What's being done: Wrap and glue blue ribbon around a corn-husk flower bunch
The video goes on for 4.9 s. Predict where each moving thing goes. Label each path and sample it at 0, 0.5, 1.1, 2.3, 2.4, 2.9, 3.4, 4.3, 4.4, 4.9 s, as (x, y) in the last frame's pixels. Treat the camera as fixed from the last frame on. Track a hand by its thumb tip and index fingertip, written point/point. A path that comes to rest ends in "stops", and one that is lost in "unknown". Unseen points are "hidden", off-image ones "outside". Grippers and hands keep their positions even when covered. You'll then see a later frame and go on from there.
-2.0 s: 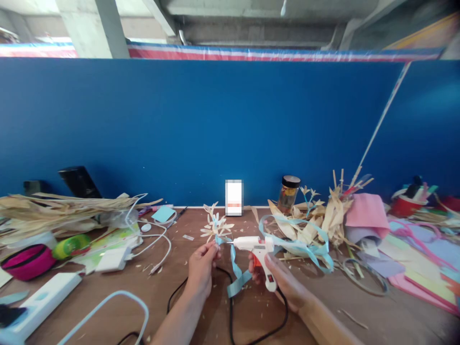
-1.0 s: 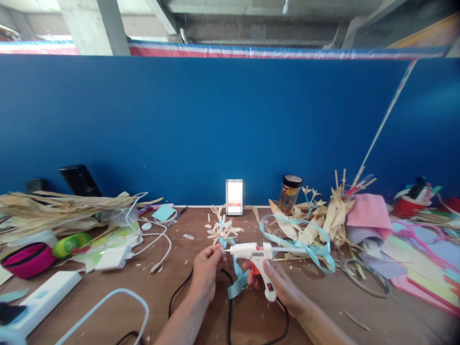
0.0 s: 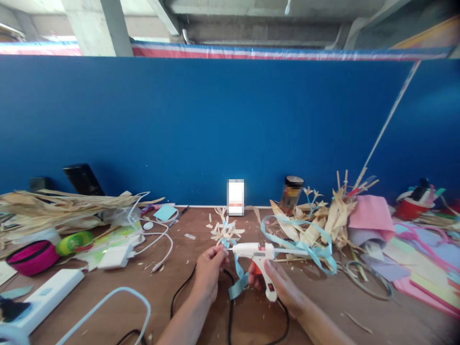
right hand: (264, 259)/(251, 274) (265, 258)/(251, 271) (267, 257)/(251, 270) (265, 258)/(252, 272) (267, 257)/(251, 272) (266, 260)/(255, 276) (265, 261)/(256, 279) (260, 267)/(256, 285) (259, 267)/(255, 285) (264, 262)/(255, 281)

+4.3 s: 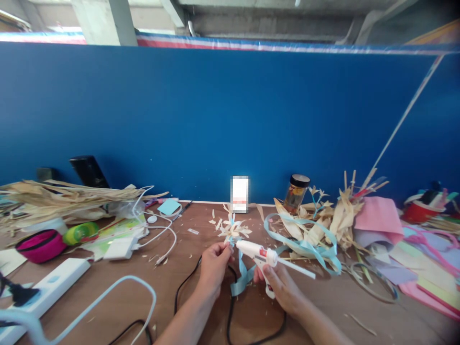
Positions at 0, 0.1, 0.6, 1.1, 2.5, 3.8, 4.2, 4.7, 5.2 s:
white hot glue gun: (262, 254) (262, 254) (264, 252) (277, 236) (276, 237) (276, 236) stops
right hand: (264, 264)/(259, 282) (263, 265)/(259, 282) (268, 259)/(258, 278) (279, 244)/(271, 259) (277, 240)/(276, 254) (277, 238)/(275, 254) (279, 237)/(274, 251) (278, 239)/(276, 254) (282, 240)/(274, 247)

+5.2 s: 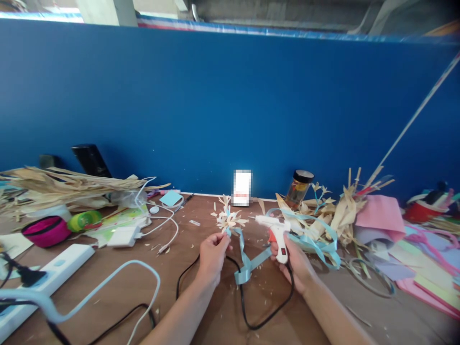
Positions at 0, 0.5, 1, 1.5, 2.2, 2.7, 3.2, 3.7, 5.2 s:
white hot glue gun: (277, 227) (283, 230) (281, 239) (280, 242) (278, 240) (277, 239) (277, 241) (276, 241) (279, 223)
light blue ribbon: (247, 268) (251, 275) (253, 277) (254, 278) (255, 278) (254, 278) (255, 277) (255, 277) (253, 273)
right hand: (283, 234)/(275, 241) (288, 235)/(276, 237) (287, 239)/(274, 247) (286, 241)/(273, 255) (285, 241)/(272, 253) (284, 242)/(272, 252) (285, 243)/(272, 256) (284, 244)/(273, 256) (287, 231)/(279, 238)

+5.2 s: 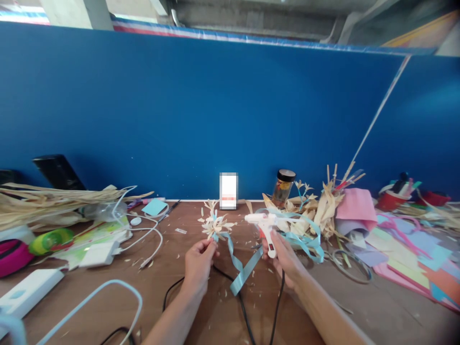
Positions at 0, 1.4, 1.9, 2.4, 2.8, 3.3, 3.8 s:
white hot glue gun: (264, 223) (259, 231) (261, 232) (262, 231) (264, 225) (263, 221) (261, 222)
right hand: (272, 231)/(265, 238) (264, 234)/(261, 247) (265, 234)/(263, 247) (267, 233)/(264, 246) (268, 226)/(266, 240) (264, 220)/(269, 242) (261, 223)/(267, 242)

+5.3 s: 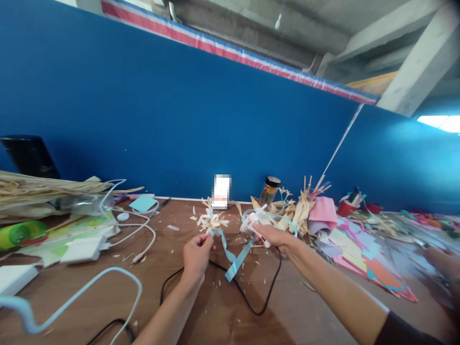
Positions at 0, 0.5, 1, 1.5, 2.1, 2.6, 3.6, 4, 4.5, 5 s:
white hot glue gun: (252, 221) (251, 224) (262, 212) (258, 229) stops
right hand: (253, 221)/(258, 240) (253, 223)/(256, 241) (266, 217)/(254, 225) (264, 234)/(250, 239) (265, 235)/(251, 238) (265, 234)/(252, 237) (268, 234)/(253, 238) (266, 234)/(253, 238) (264, 235)/(252, 237) (259, 236)/(250, 238)

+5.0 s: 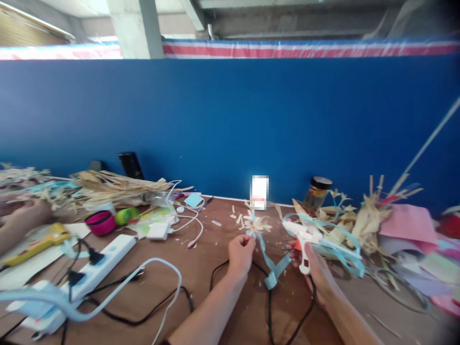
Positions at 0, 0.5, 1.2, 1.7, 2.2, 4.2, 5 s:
white hot glue gun: (304, 236) (316, 229) (332, 224) (421, 215) (427, 270) (411, 290) (411, 290)
corn-husk flower bunch: (254, 223) (253, 220) (252, 217) (254, 218) (265, 221) (270, 216) (257, 214)
light blue ribbon: (274, 273) (274, 272) (281, 279) (301, 272) (320, 277) (311, 248) (291, 251)
left hand: (256, 237)/(256, 241) (257, 237)/(256, 237) (259, 237)/(256, 237) (261, 239)/(258, 237) (272, 242)/(269, 242) (276, 238)/(273, 236) (262, 234)/(259, 231)
right hand: (303, 243)/(292, 244) (315, 236)/(303, 235) (324, 231)/(312, 229) (415, 231)/(426, 216) (430, 282)/(430, 271) unknown

